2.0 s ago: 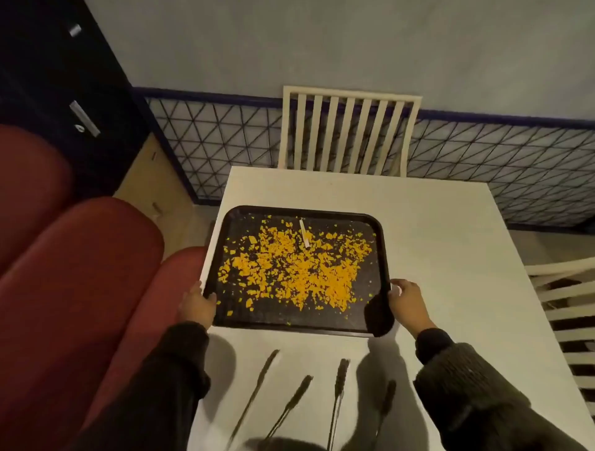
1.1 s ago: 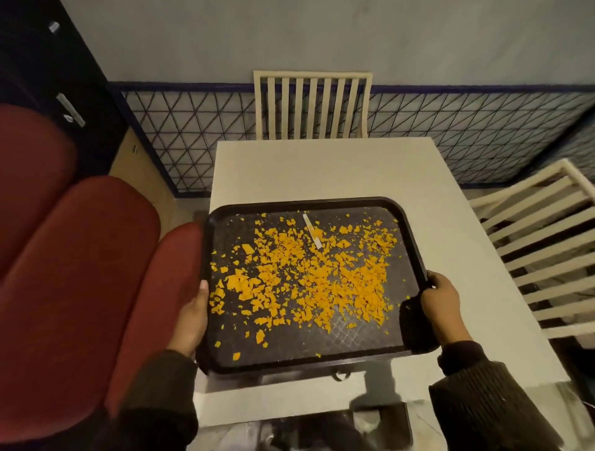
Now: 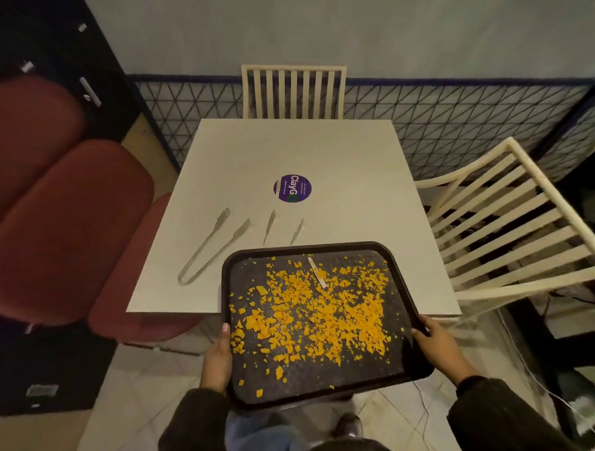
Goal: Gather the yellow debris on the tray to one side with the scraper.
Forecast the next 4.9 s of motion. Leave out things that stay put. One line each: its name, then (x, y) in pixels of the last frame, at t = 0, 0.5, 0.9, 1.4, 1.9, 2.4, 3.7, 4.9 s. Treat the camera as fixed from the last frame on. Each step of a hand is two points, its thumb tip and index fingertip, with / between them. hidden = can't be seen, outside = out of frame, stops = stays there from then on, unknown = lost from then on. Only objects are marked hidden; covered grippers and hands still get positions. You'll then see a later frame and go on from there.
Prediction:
dark brown tray: (319, 321) (332, 319) (329, 316) (325, 318) stops
small white scraper stick: (317, 272) (326, 272) (323, 272) (354, 297) (370, 354) (386, 328) (362, 320) (351, 371)
yellow crumb debris: (316, 313) (321, 314) (311, 312) (317, 308) (327, 307) (319, 310) stops
left hand: (228, 321)/(245, 333) (245, 328)/(260, 338) (243, 332)/(262, 345) (240, 325)/(256, 333) (244, 322)/(260, 347) (238, 327)/(255, 339) (238, 327)/(255, 338) (235, 324)/(251, 335)
right hand: (411, 332)/(417, 318) (356, 300)/(354, 304) (327, 277)/(331, 283) (367, 303)/(369, 306) (386, 354)/(379, 353) (398, 335)/(395, 339) (374, 328)/(371, 330) (365, 366)/(361, 368)

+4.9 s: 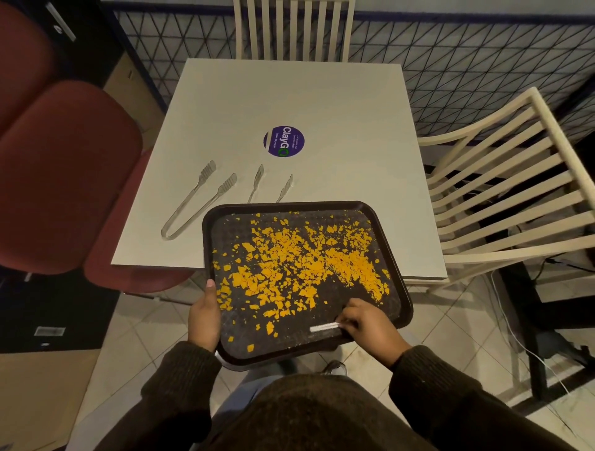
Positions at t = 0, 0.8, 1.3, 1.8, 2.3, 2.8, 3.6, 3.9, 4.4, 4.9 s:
dark brown tray: (300, 279) (300, 279) (299, 276) (298, 274) (299, 275) (300, 275) (296, 274) (295, 270) stops
small white scraper stick: (326, 326) (323, 283) (330, 287) (343, 296) (323, 314) (311, 278) (318, 262) (325, 298) (320, 254) (309, 278)
yellow crumb debris: (299, 264) (298, 263) (297, 259) (297, 255) (298, 256) (298, 254) (293, 252) (295, 250) (289, 247) (289, 244)
left hand: (209, 278)/(227, 290) (210, 278)/(229, 291) (209, 274)/(227, 285) (207, 271)/(226, 287) (208, 271)/(227, 286) (209, 272)/(227, 284) (205, 271)/(226, 282) (205, 265)/(226, 277) (201, 263)/(223, 277) (200, 260)/(225, 275)
right hand: (341, 323)/(337, 324) (334, 290)/(332, 291) (343, 296)/(341, 297) (357, 298)/(354, 299) (335, 308)/(334, 308) (323, 285)/(321, 286) (331, 265)/(327, 265) (340, 301)/(339, 303) (337, 258)/(332, 259) (324, 283)/(323, 287)

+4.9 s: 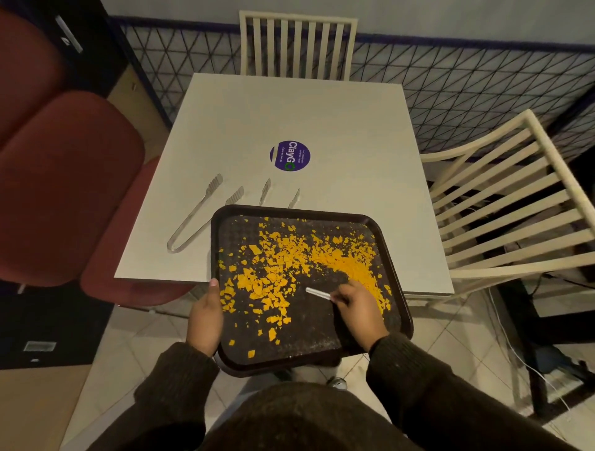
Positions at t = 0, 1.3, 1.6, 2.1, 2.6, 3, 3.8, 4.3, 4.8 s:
dark brown tray: (305, 285) (299, 278) (301, 273) (298, 266) stops
small white scraper stick: (320, 294) (315, 277) (311, 250) (318, 275) (314, 265) (285, 324) (267, 293) (277, 337) (237, 293)
yellow crumb debris: (302, 260) (301, 251) (295, 251) (294, 244) (293, 247) (296, 250) (295, 256) stops
left hand: (213, 276)/(237, 291) (210, 263)/(230, 274) (212, 260)/(231, 269) (208, 250)/(229, 264) (208, 253)/(226, 263) (208, 255)/(226, 261) (205, 262)/(224, 268) (202, 259)/(224, 274) (199, 264)/(222, 276)
right hand: (335, 299)/(334, 303) (324, 287)/(320, 285) (320, 258)/(316, 258) (331, 282)/(328, 282) (328, 270)/(326, 270) (304, 323)/(299, 322) (282, 297)/(278, 295) (291, 330)/(285, 328) (252, 297)/(249, 294)

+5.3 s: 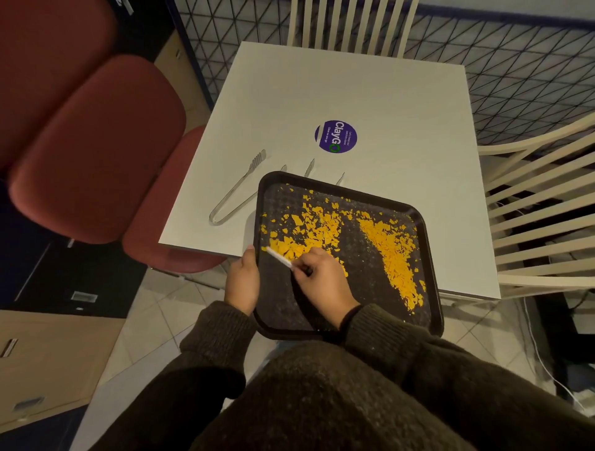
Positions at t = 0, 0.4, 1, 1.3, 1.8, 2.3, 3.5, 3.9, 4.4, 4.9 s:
small white scraper stick: (281, 259) (313, 292) (338, 279) (314, 275) (341, 276) (353, 257) (341, 226) (316, 236) (277, 248) (289, 234)
yellow crumb debris: (340, 240) (346, 238) (353, 243) (353, 240) (351, 237) (357, 236) (361, 224) (370, 234) stops
left hand: (249, 243)/(267, 257) (250, 237)/(266, 251) (248, 237)/(264, 252) (250, 237)/(264, 252) (248, 236)/(263, 247) (248, 235)/(266, 252) (247, 233)/(264, 246) stops
right hand: (294, 266)/(294, 265) (328, 295)/(328, 295) (351, 287)/(349, 285) (328, 281)/(325, 276) (355, 282)/(351, 279) (363, 267)/(360, 266) (351, 236)/(348, 234) (328, 246)/(324, 243) (292, 259)/(284, 251) (303, 243)/(296, 234)

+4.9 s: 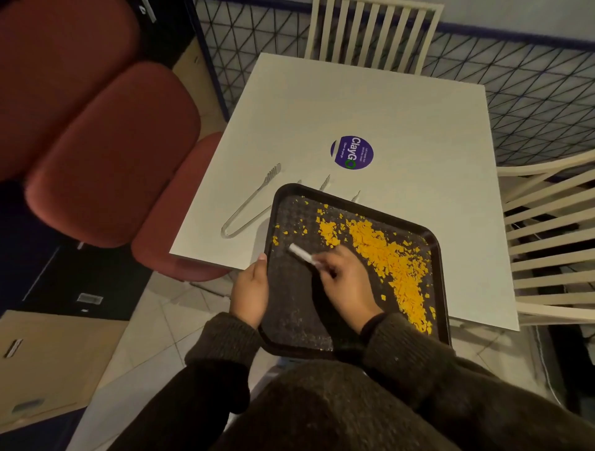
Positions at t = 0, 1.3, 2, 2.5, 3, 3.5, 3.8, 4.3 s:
dark brown tray: (354, 275) (348, 268) stops
small white scraper stick: (304, 255) (325, 221) (326, 212) (299, 205) (353, 217) (307, 247) (342, 239) (337, 255)
yellow crumb debris: (390, 260) (385, 253) (388, 250) (389, 248) (398, 253) (395, 254) stops
right hand: (319, 265)/(312, 255) (329, 230)/(327, 229) (325, 218)/(326, 214) (300, 212)/(300, 206) (355, 223)/(356, 218) (317, 259)/(314, 251) (348, 249)/(346, 246) (347, 264)/(342, 259)

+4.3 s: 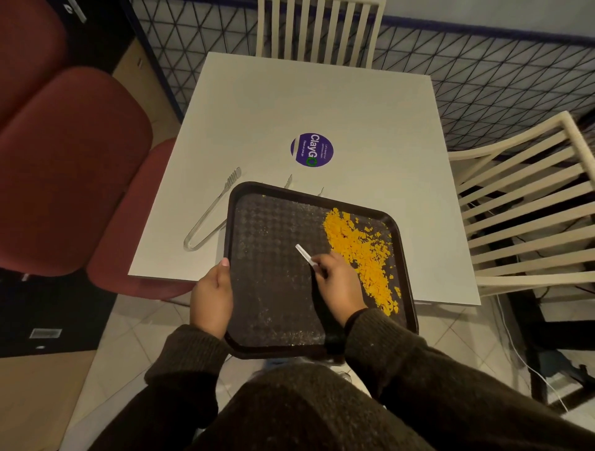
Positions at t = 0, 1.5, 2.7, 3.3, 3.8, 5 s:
small white scraper stick: (306, 257) (376, 337) (380, 293) (379, 318) (367, 269) (343, 243)
yellow crumb debris: (363, 254) (373, 256) (361, 249) (370, 250) (359, 240) (366, 242)
left hand: (222, 257)/(239, 275) (233, 255)/(226, 230) (230, 256)/(224, 233) (229, 253)/(225, 229) (229, 256)/(223, 233) (227, 264)/(222, 241)
right hand: (316, 264)/(311, 260) (390, 336)/(387, 337) (394, 293)/(389, 295) (393, 318)/(391, 318) (379, 275)/(376, 278) (344, 253)/(347, 250)

